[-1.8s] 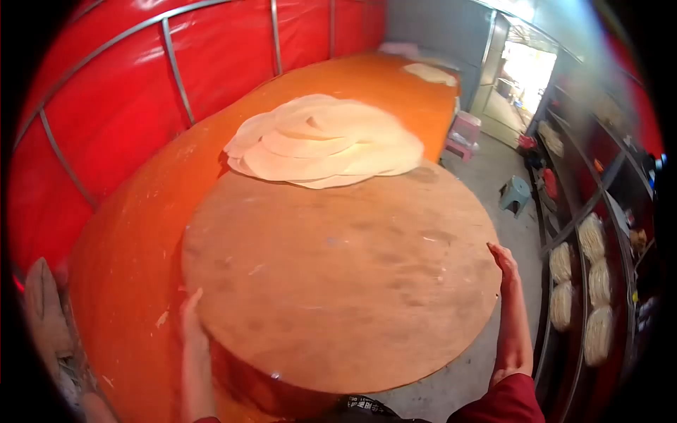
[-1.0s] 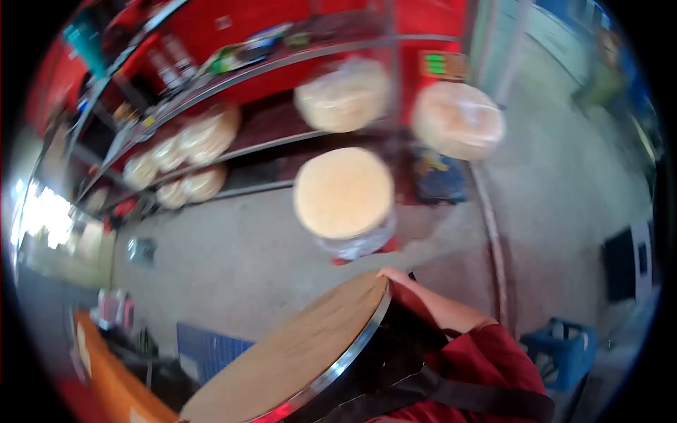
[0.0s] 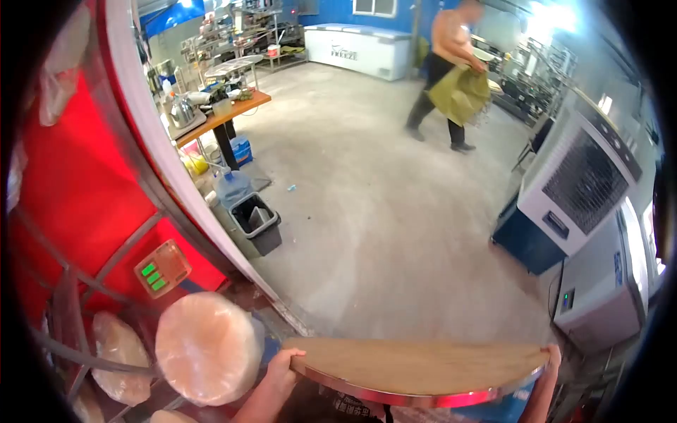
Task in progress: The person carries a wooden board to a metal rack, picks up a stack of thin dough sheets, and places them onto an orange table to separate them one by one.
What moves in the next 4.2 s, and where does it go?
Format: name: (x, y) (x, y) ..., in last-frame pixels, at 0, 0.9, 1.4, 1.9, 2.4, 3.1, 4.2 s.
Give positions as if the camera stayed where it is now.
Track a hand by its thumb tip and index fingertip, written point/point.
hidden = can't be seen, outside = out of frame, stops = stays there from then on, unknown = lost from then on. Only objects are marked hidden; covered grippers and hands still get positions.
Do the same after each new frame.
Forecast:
round wooden board: (418, 368) (332, 57) (296, 34) (281, 29) (261, 25) (240, 39) (238, 58)
left hand: (301, 354)/(303, 348) (322, 82)/(319, 84) (283, 54)/(281, 54) (264, 47)/(263, 48) (246, 38)/(244, 39) (225, 52)/(223, 54) (257, 66)/(257, 69)
right hand: (550, 345)/(546, 349) (420, 88)/(418, 92) (360, 50)/(359, 53) (325, 39)/(324, 41) (294, 29)/(293, 31) (259, 37)/(257, 39) (259, 59)/(260, 62)

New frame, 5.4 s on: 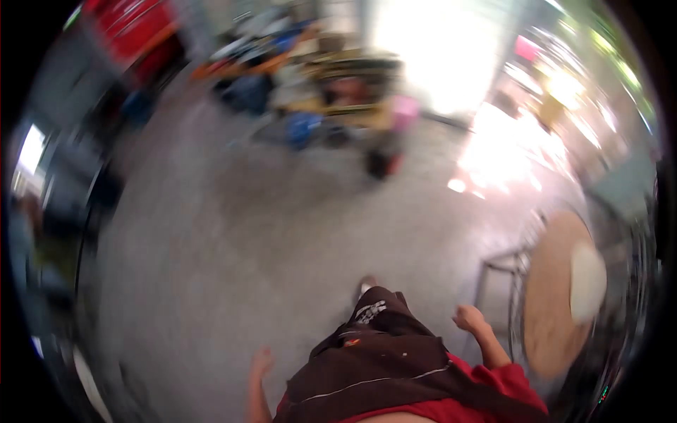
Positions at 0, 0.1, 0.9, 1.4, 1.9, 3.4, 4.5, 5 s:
left hand: (272, 355)/(270, 353) (257, 333)/(253, 327) (211, 311)/(213, 315) (126, 215)/(127, 216) (118, 189)/(119, 193) (123, 195)/(127, 201) (77, 356)/(76, 354) (86, 371)/(87, 371)
right hand: (454, 316)/(461, 316) (451, 299)/(460, 299) (212, 159)/(214, 158) (194, 132)/(198, 132) (159, 111)/(161, 110) (108, 191)/(109, 192) (81, 292)/(82, 290) (74, 306)/(75, 304)

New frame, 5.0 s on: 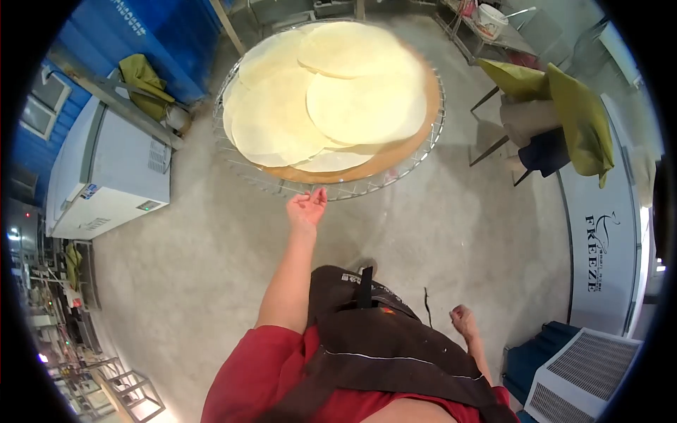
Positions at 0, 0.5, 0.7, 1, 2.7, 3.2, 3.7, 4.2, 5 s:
round wooden board: (332, 104) (335, 101) (338, 101) (346, 103) (334, 163) (391, 351) outside outside outside
stack of thin dough sheets: (324, 95) (329, 91) (334, 90) (345, 92) (333, 143) (400, 360) outside outside hidden
left hand: (305, 198)/(307, 196) (299, 182)/(302, 182) (298, 181)/(302, 182) (291, 180)/(299, 181) (202, 170)/(214, 169) unknown
right hand: (451, 313)/(453, 314) (444, 295)/(448, 296) (446, 259)/(447, 264) (432, 172)/(426, 179) (455, 193)/(445, 201) unknown

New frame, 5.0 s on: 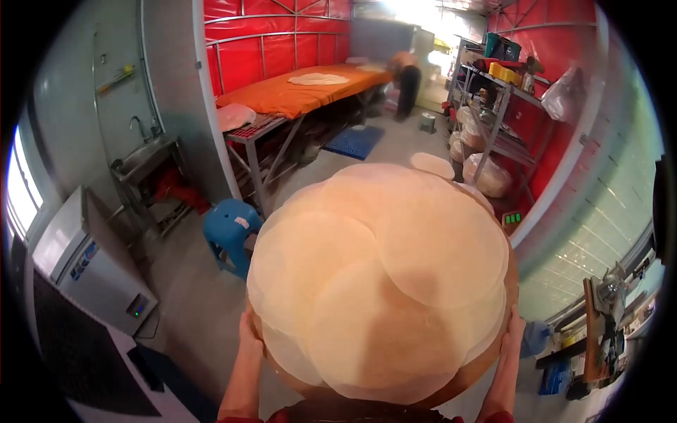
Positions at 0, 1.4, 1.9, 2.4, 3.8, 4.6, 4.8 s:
round wooden board: (381, 288) (335, 102) (341, 92) (339, 85) (350, 89) (368, 141) (377, 148)
stack of thin dough sheets: (378, 280) (332, 91) (337, 82) (336, 76) (340, 65) (340, 65) hidden
left hand: (247, 310)/(256, 305) (296, 108)/(295, 110) (306, 96)/(306, 97) (311, 89)/(310, 90) (324, 64)/(327, 65) (380, 128)/(380, 133) (391, 130)/(395, 136)
right hand: (515, 303)/(511, 303) (391, 103)/(391, 106) (391, 93)/(390, 95) (382, 85)/(381, 86) (389, 118)/(387, 119) (355, 164)/(356, 167) (344, 177)/(345, 178)

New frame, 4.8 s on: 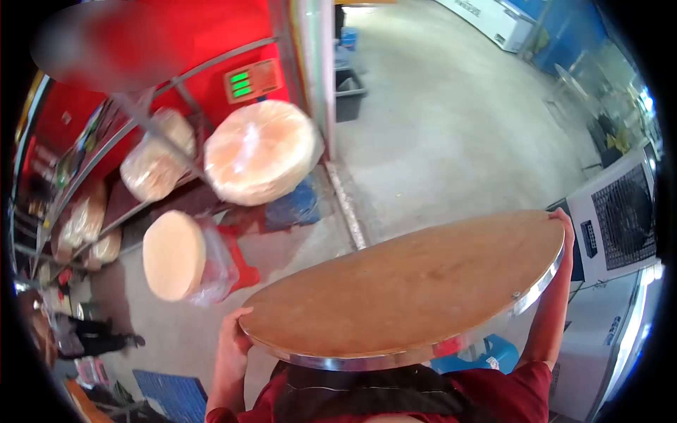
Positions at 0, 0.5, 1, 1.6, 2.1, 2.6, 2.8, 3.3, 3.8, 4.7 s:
round wooden board: (407, 291) (484, 139) (510, 76) (518, 51) (538, 48) (568, 76) (578, 84) (594, 80) (596, 88) (588, 68)
folded dough sheet: hidden hidden (579, 89) (579, 89) (579, 89) (579, 89) (579, 89) (579, 89) (582, 91) (559, 56)
left hand: (258, 331)/(258, 312) (397, 86)/(395, 85) (453, 30)/(454, 35) (479, 15)/(479, 17) (514, 15)/(514, 17) (539, 60)/(539, 63) (552, 66)/(550, 67) (577, 81)/(577, 79) (585, 95)/(587, 94) (558, 42)/(558, 43)
right hand: (553, 215)/(547, 218) (576, 136)/(574, 141) (571, 105)/(570, 106) (566, 79)/(565, 80) (575, 73)/(574, 74) (593, 85)/(594, 87) (594, 89)/(597, 93) (594, 88)/(596, 91) (592, 86)/(594, 88) (590, 79)/(592, 79)

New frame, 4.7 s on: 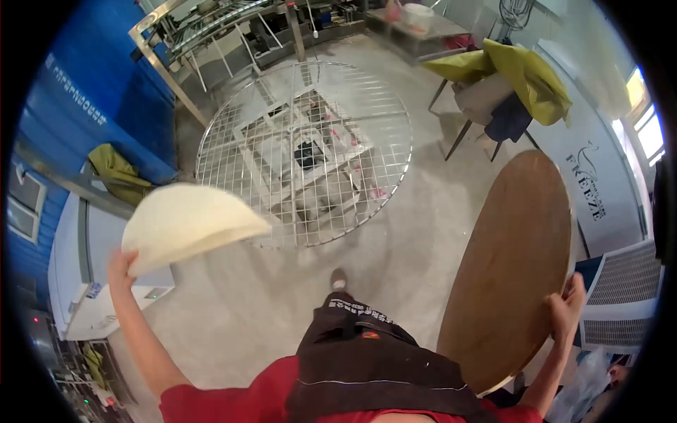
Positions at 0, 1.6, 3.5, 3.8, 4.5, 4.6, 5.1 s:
round wooden board: (508, 270) (312, 177) (318, 135) (318, 135) (318, 135) hidden hidden
folded dough sheet: (190, 224) (183, 345) hidden (289, 307) (514, 376) (527, 377) (559, 398)
left hand: (134, 254)/(136, 245) (162, 361)/(158, 354) unknown

